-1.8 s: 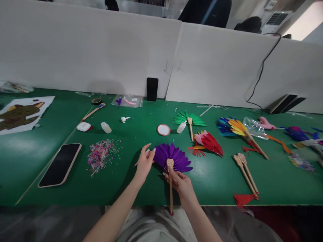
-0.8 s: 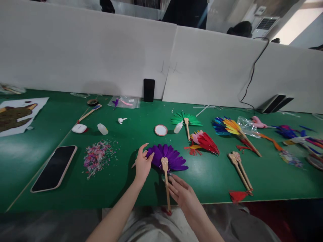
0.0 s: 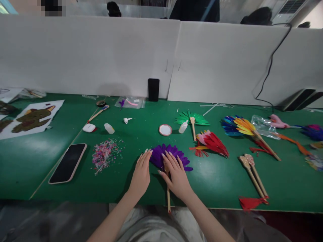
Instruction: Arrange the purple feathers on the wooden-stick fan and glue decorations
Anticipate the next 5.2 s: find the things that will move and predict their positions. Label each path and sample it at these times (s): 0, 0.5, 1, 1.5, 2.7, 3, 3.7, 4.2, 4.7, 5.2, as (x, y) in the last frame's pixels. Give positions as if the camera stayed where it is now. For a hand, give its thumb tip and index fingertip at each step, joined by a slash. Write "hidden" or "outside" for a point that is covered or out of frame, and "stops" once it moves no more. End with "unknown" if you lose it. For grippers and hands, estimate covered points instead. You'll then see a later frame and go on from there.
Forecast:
pink pen-shaped craft tool: (141, 159) (143, 156) (135, 150) stops
left hand: (148, 163)/(152, 152) (143, 159)/(148, 153) (147, 157)/(150, 149) (160, 171)/(162, 155) (78, 170)/(62, 164) (73, 171)/(55, 164) (77, 172)/(68, 164) (74, 173)/(67, 166) (72, 174)/(49, 169) (71, 173)/(50, 167)
right hand: (162, 172)/(162, 156) (161, 171)/(162, 156) (162, 171)/(159, 161) (163, 171)/(159, 162) (162, 172)/(161, 160) (161, 173)/(165, 157) (172, 170)/(180, 154) stops

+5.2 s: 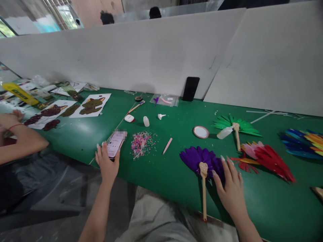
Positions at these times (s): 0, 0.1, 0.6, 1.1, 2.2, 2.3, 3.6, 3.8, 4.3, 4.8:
left hand: (118, 151)/(105, 142) (119, 151)/(105, 142) (146, 169)/(140, 154) (125, 154)/(111, 145) (121, 152)/(107, 144) (123, 153)/(110, 144) (213, 169)/(211, 152) (208, 168)/(206, 151) (205, 170)/(203, 152) (207, 172)/(205, 154)

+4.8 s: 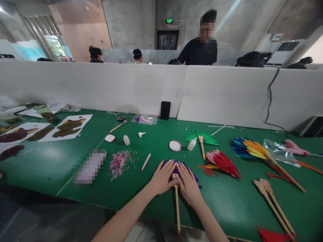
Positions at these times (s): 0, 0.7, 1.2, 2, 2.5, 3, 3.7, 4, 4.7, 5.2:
left hand: (179, 182)/(178, 165) (175, 172)/(177, 163) (171, 169)/(172, 164) (171, 168)/(173, 162) stops
right hand: (178, 177)/(175, 165) (191, 174)/(189, 167) (180, 163)/(176, 160) (180, 163)/(176, 161) (181, 163)/(177, 160) (180, 163)/(176, 160) (182, 163)/(178, 161) (182, 162)/(176, 159) (187, 161)/(181, 157) (202, 171)/(194, 165)

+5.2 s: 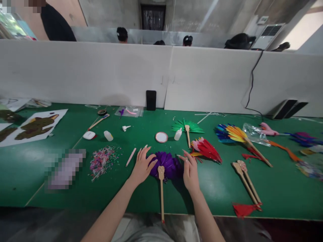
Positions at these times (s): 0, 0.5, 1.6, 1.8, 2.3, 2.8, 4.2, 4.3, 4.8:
left hand: (155, 161)/(156, 158) (141, 158)/(144, 151) (144, 178)/(142, 163) (144, 174)/(145, 162) (144, 172)/(146, 162) (144, 172)/(146, 164) (170, 226)/(181, 207) (172, 222)/(181, 205) (164, 200)/(166, 181)
right hand: (186, 162)/(179, 157) (190, 168)/(183, 162) (178, 172)/(176, 159) (182, 176)/(179, 168) (183, 177)/(180, 171) (183, 177)/(181, 171) (191, 177)/(187, 166) (192, 176)/(188, 166) (180, 180)/(177, 167)

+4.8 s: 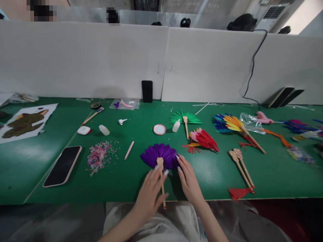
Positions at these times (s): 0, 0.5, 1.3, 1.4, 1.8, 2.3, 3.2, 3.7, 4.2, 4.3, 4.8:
left hand: (163, 190)/(165, 172) (151, 171)/(146, 153) (150, 166)/(147, 149) (154, 164)/(152, 148) (157, 167)/(155, 151) (161, 164)/(162, 147) (160, 165)/(160, 150) (159, 164)/(160, 151) unknown
right hand: (178, 170)/(176, 158) (168, 165)/(167, 152) (168, 164)/(167, 151) (168, 163)/(166, 150) (166, 161)/(162, 150) (164, 158)/(160, 148) (172, 179)/(162, 160) (164, 179)/(159, 160) (163, 175)/(158, 160) (163, 174)/(158, 160) (164, 177)/(160, 159)

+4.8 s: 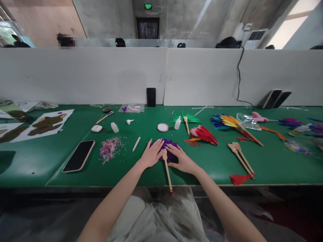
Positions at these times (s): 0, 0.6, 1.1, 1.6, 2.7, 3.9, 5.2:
purple feather fan with wooden handle: (165, 152) (165, 152) (165, 152) (165, 152) (162, 147) (156, 144) (156, 143)
left hand: (164, 152)/(165, 142) (164, 152)/(165, 142) (165, 152)/(165, 143) (165, 151)/(165, 142) (162, 170)/(161, 155) (157, 167)/(155, 153) (156, 164)/(154, 151)
right hand: (168, 164)/(165, 148) (170, 162)/(165, 151) (169, 162)/(163, 152) (175, 160)/(170, 155) (181, 158)/(180, 160) (165, 170)/(164, 158) (168, 171)/(167, 159)

